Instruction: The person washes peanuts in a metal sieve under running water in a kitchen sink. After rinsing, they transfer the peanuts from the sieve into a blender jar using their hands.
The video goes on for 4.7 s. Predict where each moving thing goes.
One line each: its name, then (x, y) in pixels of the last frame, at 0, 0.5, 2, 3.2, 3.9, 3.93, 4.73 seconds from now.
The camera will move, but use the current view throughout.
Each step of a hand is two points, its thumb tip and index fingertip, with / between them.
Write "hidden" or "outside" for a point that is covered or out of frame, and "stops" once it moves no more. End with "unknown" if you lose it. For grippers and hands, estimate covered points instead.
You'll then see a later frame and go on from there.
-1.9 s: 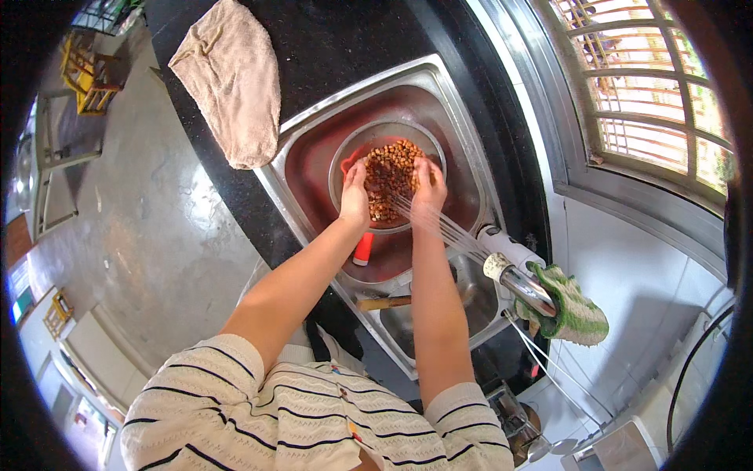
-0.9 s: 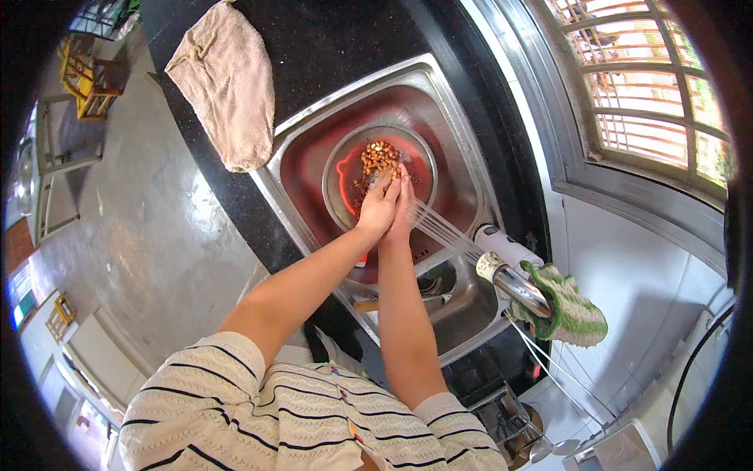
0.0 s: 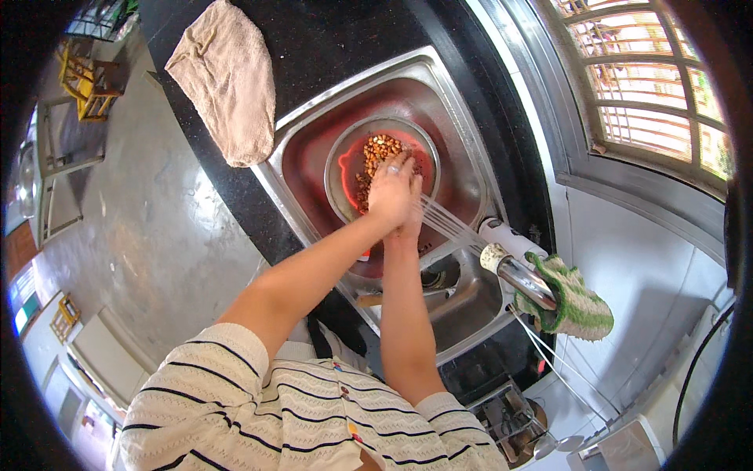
pile of peanuts: (380, 168) (387, 187) (379, 173) (398, 177) (396, 167) (396, 167) (391, 179)
left hand: (418, 178)/(410, 159) (400, 158)/(405, 145) (408, 185)/(401, 161) (384, 215)/(391, 163) (377, 195)/(387, 161) (378, 192)/(388, 160) (375, 192)/(383, 164)
right hand: (419, 186)/(403, 167) (431, 185)/(417, 162) (416, 179)/(399, 166) (402, 189)/(427, 160) (395, 189)/(402, 165) (396, 187)/(404, 165) (405, 188)/(406, 164)

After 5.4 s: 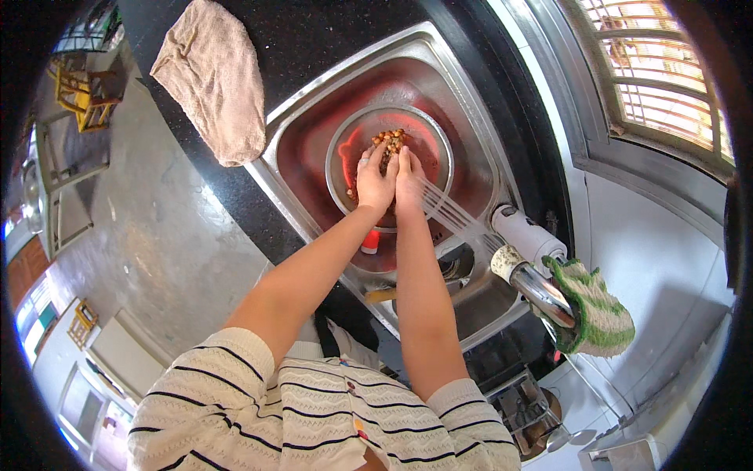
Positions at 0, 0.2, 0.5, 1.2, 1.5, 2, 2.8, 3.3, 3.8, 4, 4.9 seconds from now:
left hand: (395, 157)/(383, 143) (396, 148)/(396, 147) (411, 167)/(412, 159) (419, 169)/(412, 150) (420, 164)/(410, 145) (371, 146)/(374, 135) (393, 158)/(403, 157) (388, 154)/(397, 153) (375, 152)/(394, 150) (375, 152)/(395, 149) (391, 132)/(390, 125)
right hand: (406, 147)/(402, 148) (414, 153)/(403, 152) (421, 164)/(407, 154) (429, 165)/(412, 151) (427, 164)/(409, 151) (438, 153)/(422, 139) (405, 158)/(403, 150) (399, 166)/(393, 153) (430, 163)/(419, 157) (442, 171)/(421, 151) (407, 173)/(417, 154)

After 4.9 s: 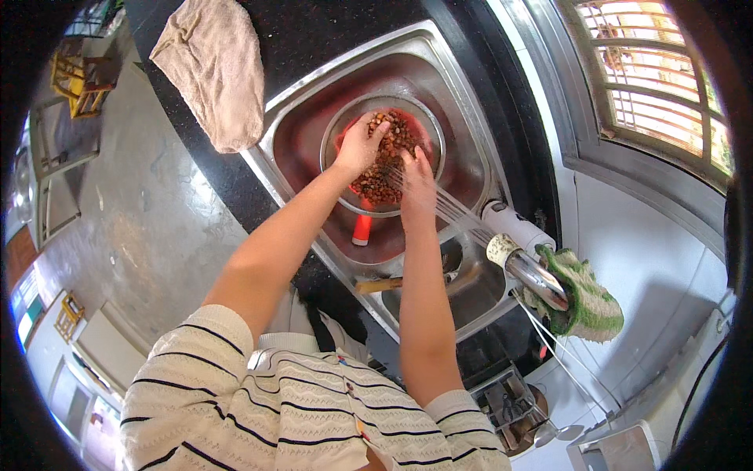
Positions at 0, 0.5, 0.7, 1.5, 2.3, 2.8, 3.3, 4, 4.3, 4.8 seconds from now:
left hand: (387, 126)/(385, 119) (379, 159)/(397, 143) (372, 177)/(387, 145) (385, 133)/(403, 141) (425, 151)/(428, 140) (394, 144)/(405, 138) (409, 157)/(416, 147) (358, 169)/(378, 147) (365, 190)/(387, 133) (370, 162)/(390, 144)
right hand: (401, 166)/(410, 149) (390, 178)/(407, 156) (406, 167)/(412, 144) (431, 147)/(422, 133) (440, 178)/(439, 167) (433, 169)/(428, 155) (490, 253)/(490, 243) (465, 241)/(472, 228) (379, 189)/(402, 146) (398, 181)/(402, 151)

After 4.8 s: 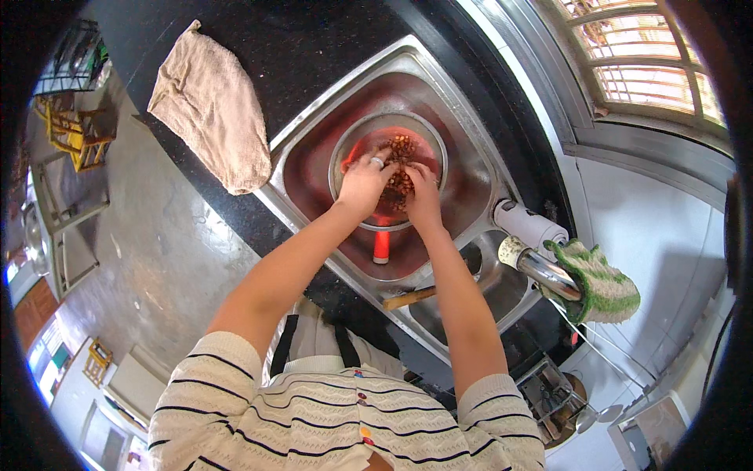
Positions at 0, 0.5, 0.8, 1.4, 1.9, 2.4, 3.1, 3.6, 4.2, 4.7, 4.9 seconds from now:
pile of peanuts: (397, 172) (396, 163) (395, 168) (390, 155) (388, 160) (387, 162) (389, 160) (394, 172) (380, 166) (384, 162) (388, 165)
left hand: (377, 182)/(394, 161) (375, 178)/(388, 155) (373, 179)/(382, 150) (395, 173)/(388, 153) (406, 162)/(408, 153) (390, 162)/(397, 158) (382, 170)/(374, 155) (380, 177)/(373, 155) (375, 171)/(373, 171) (407, 168)/(407, 150) (409, 171)/(416, 150)
right hand: (408, 195)/(407, 165) (404, 186)/(406, 161) (410, 178)/(413, 147) (405, 166)/(409, 155) (415, 161)/(407, 154) (406, 165)/(400, 152) (412, 165)/(405, 164) (422, 149)/(420, 138) (396, 169)/(394, 166) (416, 178)/(412, 163) (421, 169)/(426, 149)

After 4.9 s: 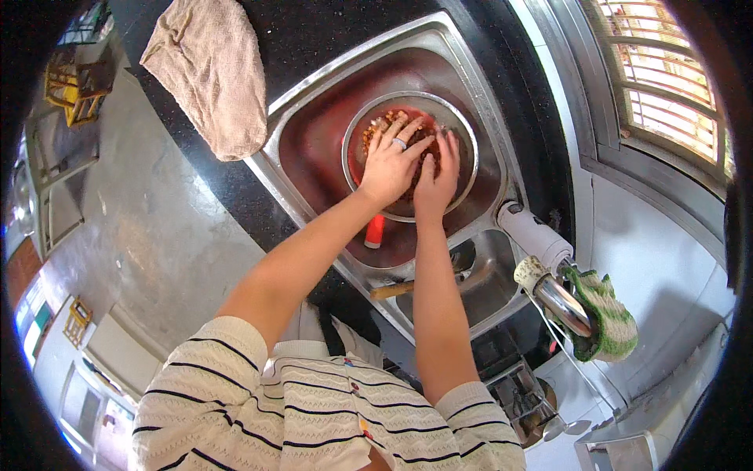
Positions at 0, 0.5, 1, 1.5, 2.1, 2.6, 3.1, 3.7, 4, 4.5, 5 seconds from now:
left hand: (417, 156)/(428, 135) (397, 163)/(408, 137) (411, 163)/(408, 152) (414, 151)/(413, 155) (427, 148)/(438, 157) (448, 134)/(468, 137) (449, 142)/(462, 143) (379, 132)/(397, 132) (392, 145)/(405, 149) (353, 126)/(376, 128) (407, 154)/(419, 151)
right hand: (431, 156)/(439, 136) (407, 160)/(427, 135) (431, 160)/(436, 152) (477, 204)/(463, 209) (525, 245)/(517, 248) (518, 241)/(510, 243) (494, 233)/(488, 235) (433, 140)/(414, 135) (432, 187)/(421, 175) (438, 151)/(406, 139) (475, 180)/(460, 164)

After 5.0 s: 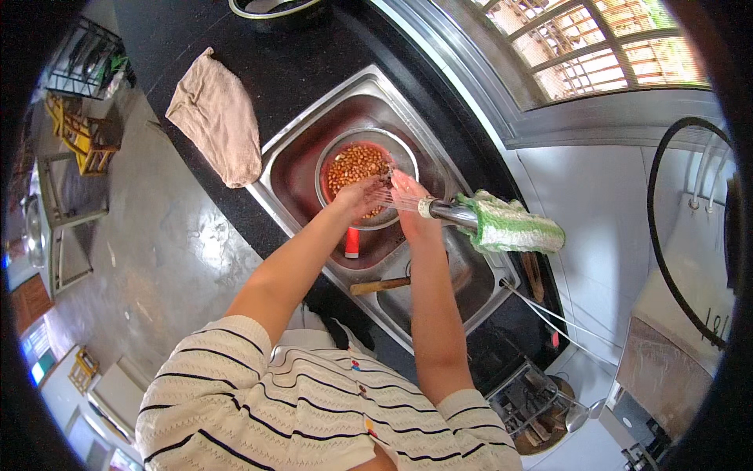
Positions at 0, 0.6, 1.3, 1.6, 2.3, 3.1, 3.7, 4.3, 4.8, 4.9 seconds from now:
round metal mesh sieve: (366, 178) (366, 178) (366, 178) (366, 178) (366, 178) (367, 180) (348, 175) (303, 167) (266, 164) (263, 165)
pile of peanuts: (358, 172) (358, 172) (358, 172) (358, 172) (358, 172) (360, 184) (338, 177) (290, 170) (255, 169) (253, 171)
red plastic water scoop: (358, 190) (358, 190) (358, 190) (358, 190) (358, 190) (358, 190) (352, 199) (370, 188) (381, 200) (386, 208)
left hand: (370, 180)/(379, 177) (377, 164)/(393, 169) (380, 179)/(377, 168) (383, 167)/(392, 161) (353, 181)/(353, 179) (343, 209)/(341, 208) (318, 215)/(323, 207) (281, 218)/(279, 202) (256, 214)/(254, 200) (255, 215)/(253, 199)
right hand: (417, 182)/(405, 174) (422, 167)/(399, 151) (408, 174)/(399, 162) (399, 193)/(390, 192) (404, 197)/(390, 185) (481, 249)/(475, 240) (391, 217)/(389, 212) (355, 218)/(357, 217) (362, 246)/(368, 246) (365, 257)/(370, 255)

